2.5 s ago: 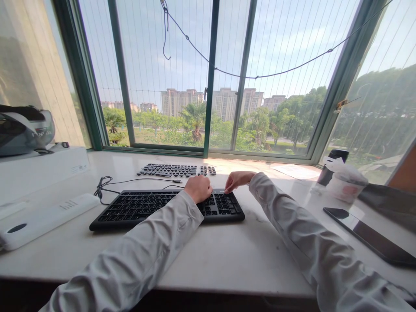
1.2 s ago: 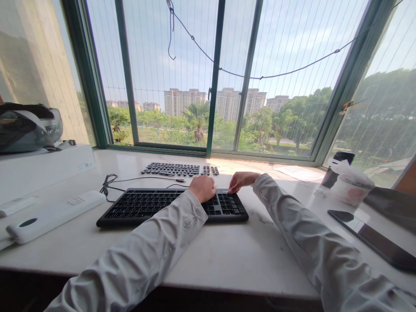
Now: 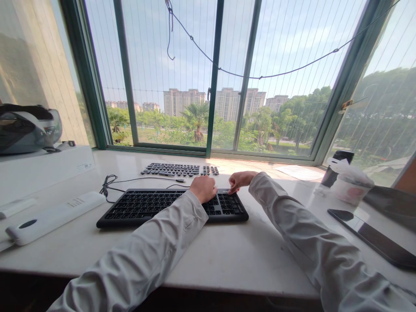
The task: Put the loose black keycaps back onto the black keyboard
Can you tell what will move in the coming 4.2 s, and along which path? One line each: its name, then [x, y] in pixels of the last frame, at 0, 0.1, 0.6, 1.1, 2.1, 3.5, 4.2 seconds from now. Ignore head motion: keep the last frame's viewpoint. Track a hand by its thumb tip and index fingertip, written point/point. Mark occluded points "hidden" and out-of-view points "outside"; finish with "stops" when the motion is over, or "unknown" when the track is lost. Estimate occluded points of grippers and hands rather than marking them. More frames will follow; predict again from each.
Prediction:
wide black keycap: hidden hidden hidden hidden [216, 172] [228, 205] [228, 211]
left hand: [216, 187]/[210, 188] [216, 187]/[211, 188] [216, 187]/[211, 188] [216, 187]/[211, 188] [211, 186]/[209, 185] [227, 206]/[224, 204] [226, 213]/[226, 206]
right hand: [228, 196]/[235, 190] [228, 197]/[236, 190] [229, 198]/[234, 192] [227, 198]/[231, 189] [216, 174]/[217, 175] [233, 207]/[230, 205] [233, 211]/[231, 210]

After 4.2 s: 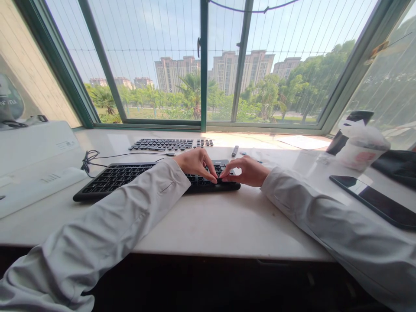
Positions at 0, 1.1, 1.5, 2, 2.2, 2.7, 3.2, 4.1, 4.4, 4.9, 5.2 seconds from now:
wide black keycap: [218, 180] [217, 181] [216, 175] [216, 173] [216, 175] [218, 170] [228, 156] [234, 141] [226, 150] [221, 165] [221, 175]
left hand: [215, 183]/[216, 176] [213, 181]/[216, 178] [214, 177]/[216, 175] [214, 175]/[215, 174] [214, 177]/[215, 174] [216, 170]/[216, 170] [205, 183]/[210, 160] [201, 194]/[214, 158] [210, 188]/[218, 155] [219, 165]/[219, 165] [219, 173]/[218, 174]
right hand: [224, 181]/[222, 179] [224, 181]/[219, 179] [225, 174]/[218, 174] [224, 173]/[217, 172] [224, 176]/[218, 174] [225, 170]/[219, 169] [231, 155]/[229, 154] [240, 142]/[237, 142] [234, 152]/[230, 152] [226, 165]/[223, 164] [225, 179]/[222, 177]

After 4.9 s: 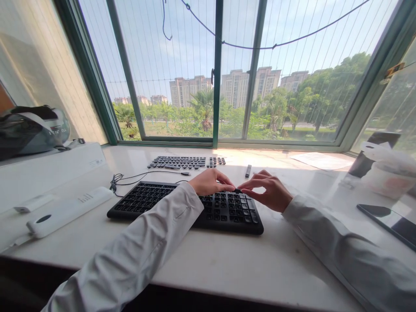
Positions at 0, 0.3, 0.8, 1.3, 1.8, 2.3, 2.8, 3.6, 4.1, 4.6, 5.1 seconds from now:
wide black keycap: [237, 191] [238, 202] [238, 217] [237, 220] [237, 219] [236, 221] [236, 220] [237, 221] [236, 222] [232, 214] [232, 214]
left hand: [236, 192]/[235, 190] [237, 201]/[234, 200] [235, 218]/[235, 213] [232, 220]/[233, 217] [228, 218]/[228, 221] [230, 220]/[236, 222] [231, 219]/[237, 219] [232, 219]/[223, 221] [231, 221]/[229, 225] [225, 189]/[223, 190] [221, 180]/[215, 181]
right hand: [243, 192]/[239, 189] [242, 206]/[238, 203] [246, 221]/[241, 216] [245, 222]/[240, 222] [246, 222]/[242, 225] [244, 223]/[240, 223] [243, 223]/[239, 220] [246, 224]/[247, 230] [248, 223]/[247, 231] [246, 218]/[242, 220] [245, 199]/[262, 216]

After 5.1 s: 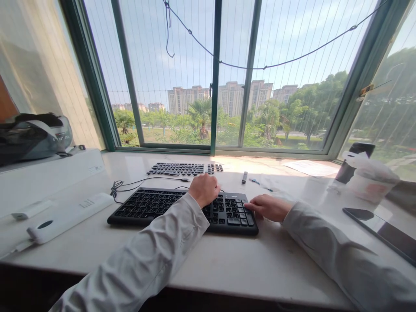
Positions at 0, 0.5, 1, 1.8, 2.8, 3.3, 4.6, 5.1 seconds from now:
small black keycap: hidden hidden [220, 171] [222, 170] [231, 190] [233, 192] [232, 205] [232, 209]
left hand: [220, 186]/[213, 187] [212, 181]/[206, 185] [206, 188]/[204, 188] [208, 184]/[206, 187] [231, 189]/[227, 190] [234, 193]/[231, 191] [232, 207]/[230, 205] [230, 211]/[229, 208]
right hand: [242, 204]/[257, 219] [244, 186]/[253, 197] [218, 172]/[223, 172] [223, 171]/[223, 170] [233, 194]/[234, 196] [233, 194]/[234, 195] [235, 207]/[231, 204] [234, 211]/[232, 209]

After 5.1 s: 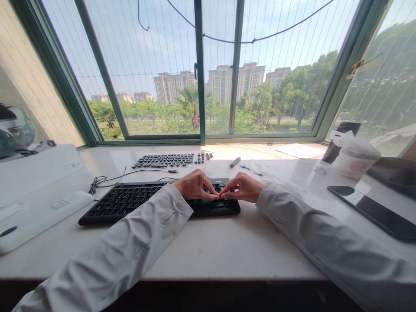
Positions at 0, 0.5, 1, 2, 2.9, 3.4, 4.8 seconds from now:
small black keycap: hidden hidden hidden hidden hidden [213, 157] [219, 179]
left hand: [217, 199]/[217, 196] [216, 197]/[216, 200] [215, 201]/[208, 203] [209, 182]/[205, 185] [201, 172]/[199, 175] [203, 172]/[200, 175] [218, 182]/[219, 178]
right hand: [222, 198]/[220, 196] [222, 199]/[222, 197] [225, 202]/[230, 205] [222, 203]/[229, 209] [212, 155]/[214, 156] [212, 156]/[214, 157] [220, 180]/[222, 180]

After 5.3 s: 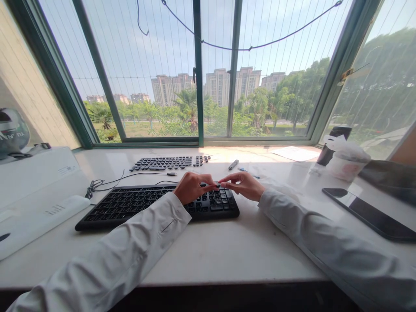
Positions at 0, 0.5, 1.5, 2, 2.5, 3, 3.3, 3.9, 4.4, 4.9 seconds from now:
small black keycap: [219, 184] [218, 193] [218, 197] [217, 199] [218, 198] [219, 202] [219, 201] hidden hidden hidden
right hand: [221, 185]/[219, 184] [219, 193]/[220, 193] [222, 200]/[228, 205] [222, 199]/[229, 204] [222, 197]/[227, 201] [222, 201]/[224, 204] [222, 199]/[225, 203] [223, 203]/[220, 205] [213, 159]/[216, 160] [210, 158]/[211, 157]

